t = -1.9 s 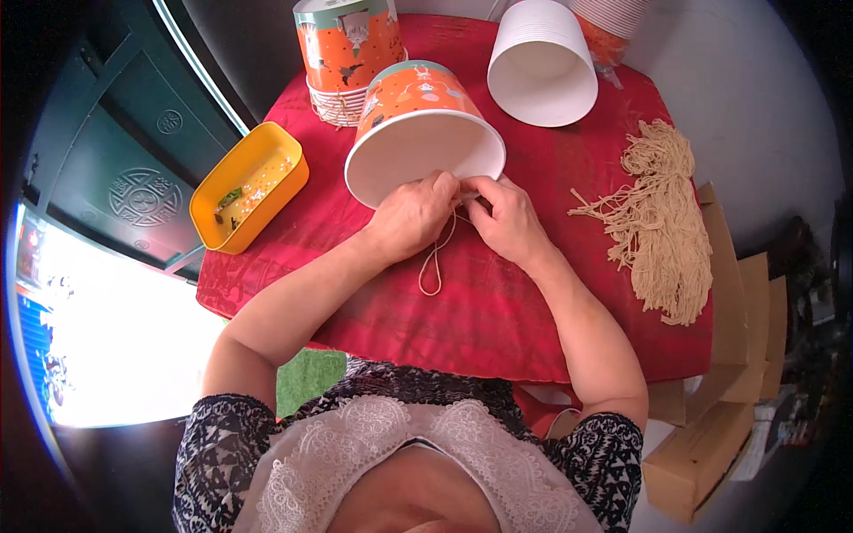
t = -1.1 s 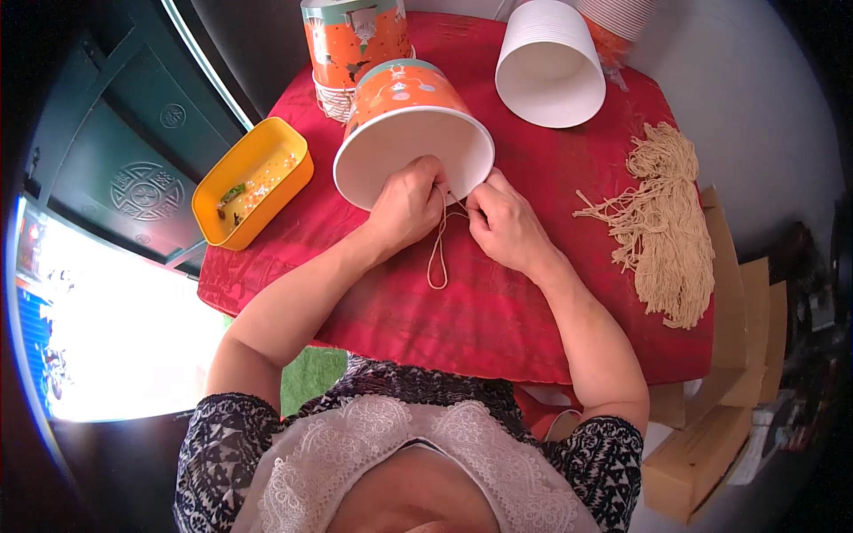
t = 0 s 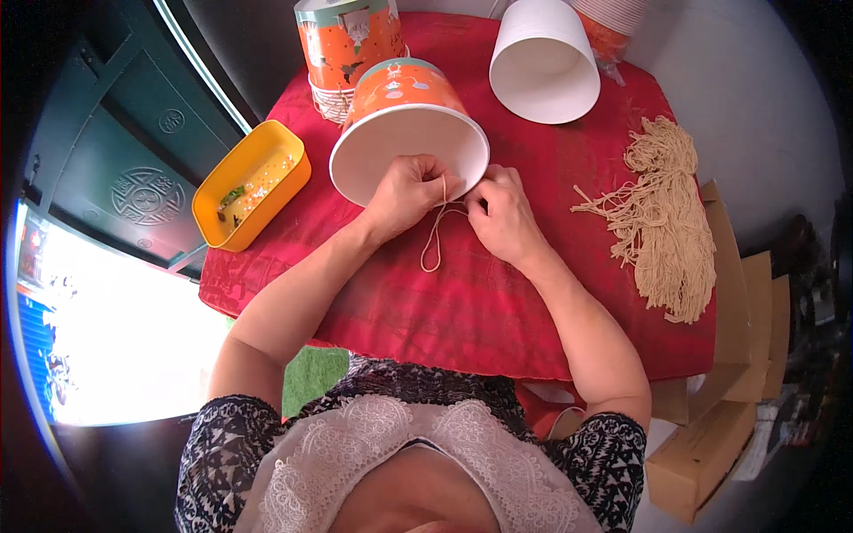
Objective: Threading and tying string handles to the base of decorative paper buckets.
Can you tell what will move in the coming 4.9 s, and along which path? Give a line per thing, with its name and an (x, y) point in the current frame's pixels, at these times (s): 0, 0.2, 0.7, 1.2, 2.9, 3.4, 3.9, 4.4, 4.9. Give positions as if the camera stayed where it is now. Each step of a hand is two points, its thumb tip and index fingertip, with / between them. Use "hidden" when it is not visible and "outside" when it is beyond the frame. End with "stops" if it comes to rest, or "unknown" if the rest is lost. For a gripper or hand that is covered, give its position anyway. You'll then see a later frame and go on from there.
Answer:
orange patterned paper bucket: (408, 132) (408, 131) (415, 128) (419, 129) (414, 127) (421, 128) stops
right hand: (472, 201)/(474, 199) (473, 203)/(475, 201) (476, 202)/(479, 200) (477, 195)/(478, 199) (496, 184)/(502, 187) (472, 192)/(477, 175) (469, 190)/(473, 183) stops

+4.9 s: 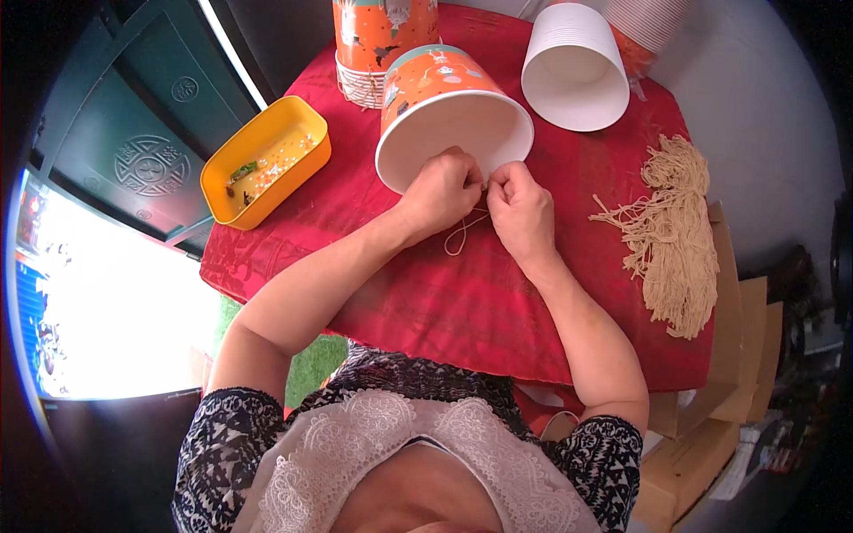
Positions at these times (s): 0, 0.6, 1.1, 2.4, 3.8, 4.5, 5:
orange patterned paper bucket: (450, 120) (450, 120) (449, 119) (440, 118) (456, 114) (459, 232) (460, 211)
beige string piece: (458, 236) (458, 236) (459, 235) (458, 234) (468, 225) (550, 228) (569, 214)
left hand: (471, 186)/(471, 184) (473, 184)/(474, 183) (473, 185)/(475, 184) (468, 177)/(463, 178) (474, 177)/(469, 175) (378, 331)/(411, 297) (398, 283)/(392, 271)
right hand: (495, 184)/(498, 182) (491, 189)/(495, 187) (491, 188)/(493, 185) (494, 193)/(493, 188) (503, 164)/(513, 180) (552, 188)/(562, 194) (599, 256)/(587, 242)

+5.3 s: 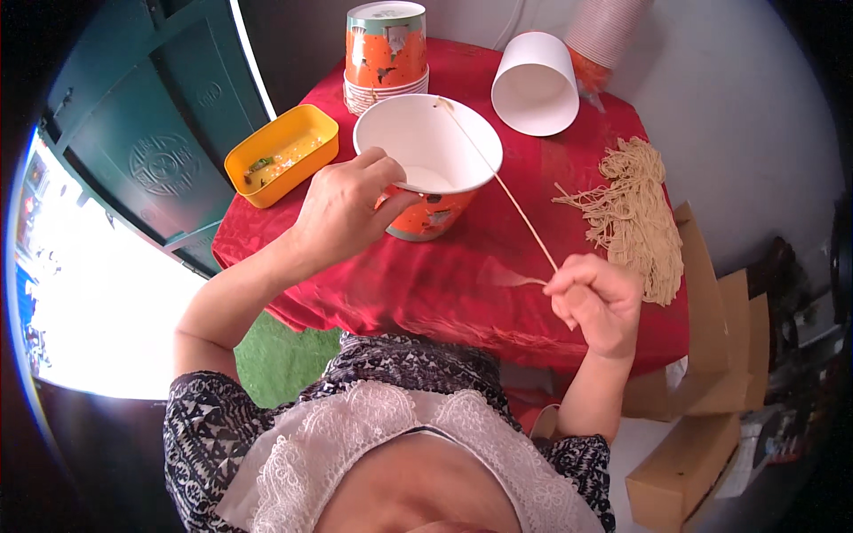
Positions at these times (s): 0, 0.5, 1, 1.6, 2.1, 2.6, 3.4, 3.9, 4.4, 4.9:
beige string piece: (508, 196) (487, 211) (479, 203) (470, 203) (461, 196) (442, 197) stops
left hand: (412, 204)/(395, 193) (411, 241)/(432, 218) (478, 299)/(474, 281) (430, 296)/(433, 284) (408, 250)/(404, 242) (391, 238)/(389, 229) (394, 197)/(404, 171) (421, 235)/(428, 219) (400, 189)/(403, 179) (402, 191)/(405, 183)
right hand: (563, 289)/(550, 291) (594, 265)/(557, 282) (567, 249)/(539, 265) (454, 290)/(457, 273) (451, 254)/(463, 267) (442, 240)/(454, 249) (446, 238)/(455, 244) (441, 248)/(452, 255) (445, 235)/(457, 251) (440, 236)/(451, 246)

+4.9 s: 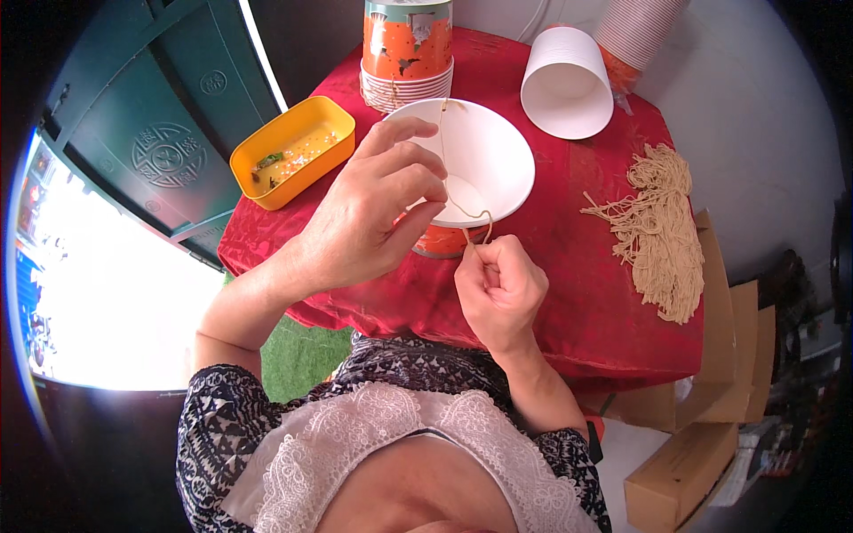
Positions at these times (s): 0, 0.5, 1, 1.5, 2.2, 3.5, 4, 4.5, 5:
orange patterned paper bucket: (454, 173) (451, 172) (451, 173) (452, 175) (449, 113) (445, 136) stops
beige string piece: (473, 216) (477, 214) (483, 214) (461, 196) (452, 138) (448, 166) (393, 190) (409, 217) (406, 213)
left hand: (430, 207)/(435, 200) (460, 198)/(456, 196) (465, 215)/(450, 214) (465, 173)/(446, 188) (456, 180)/(443, 178) (471, 198)/(468, 196) stops
right hand: (467, 253)/(480, 266) (460, 235)/(474, 248) (463, 234)/(475, 243) (497, 223)/(505, 202) (489, 185)/(492, 182) (498, 187)/(499, 184) (438, 264)/(428, 247) (487, 193)/(483, 178) (484, 194)/(487, 193)

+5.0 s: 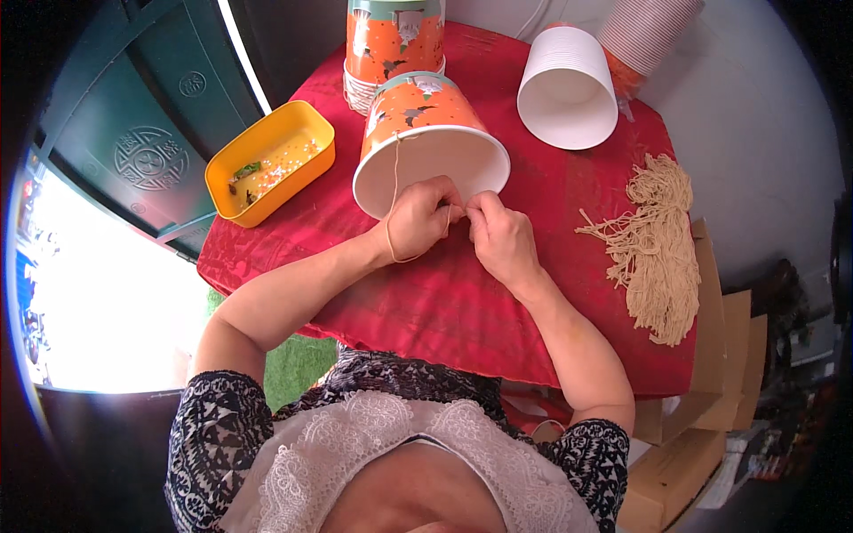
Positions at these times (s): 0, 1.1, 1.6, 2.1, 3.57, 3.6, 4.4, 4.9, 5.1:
beige string piece: (389, 229) (398, 223) (401, 225) (396, 229) (399, 226) (399, 225) (418, 223) (431, 218) (429, 218)
left hand: (458, 210)/(456, 209) (449, 209)/(453, 203) (443, 205)/(443, 196) (454, 207)/(446, 199) (430, 189)/(429, 188) (429, 189)/(428, 188) (454, 203)/(444, 202) (448, 219)/(449, 210) (449, 218)/(448, 214)
right hand: (473, 209)/(476, 208) (472, 202)/(469, 193) (472, 203)/(466, 191) (468, 207)/(462, 192) (468, 224)/(470, 227) (468, 225)/(470, 227) (468, 219)/(472, 225) (468, 215)/(468, 212) (467, 210)/(471, 212)

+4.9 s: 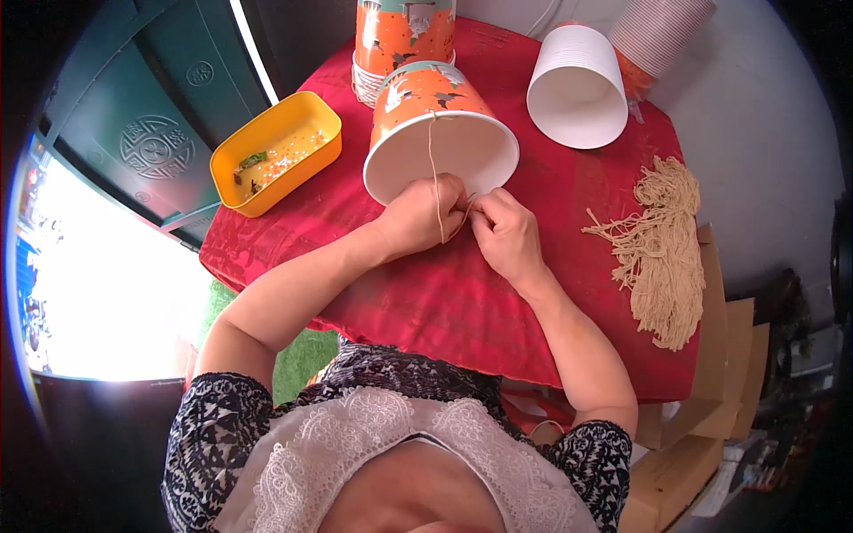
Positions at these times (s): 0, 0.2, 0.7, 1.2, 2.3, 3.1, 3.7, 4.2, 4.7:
beige string piece: (439, 213) (437, 213) (436, 209) (445, 201) (446, 190) (443, 193) (436, 195) stops
left hand: (455, 214)/(457, 205) (457, 213)/(455, 209) (458, 200)/(452, 198) (466, 205)/(463, 205) (470, 193)/(463, 202) (458, 194)/(458, 197) (453, 209)/(451, 205) stops
right hand: (476, 211)/(476, 208) (475, 206)/(479, 207) (495, 213)/(501, 219) (486, 205)/(493, 200) (473, 209)/(477, 201) (475, 202)/(478, 202) (475, 204)/(481, 201) (476, 203)/(481, 202) (475, 209)/(475, 209)

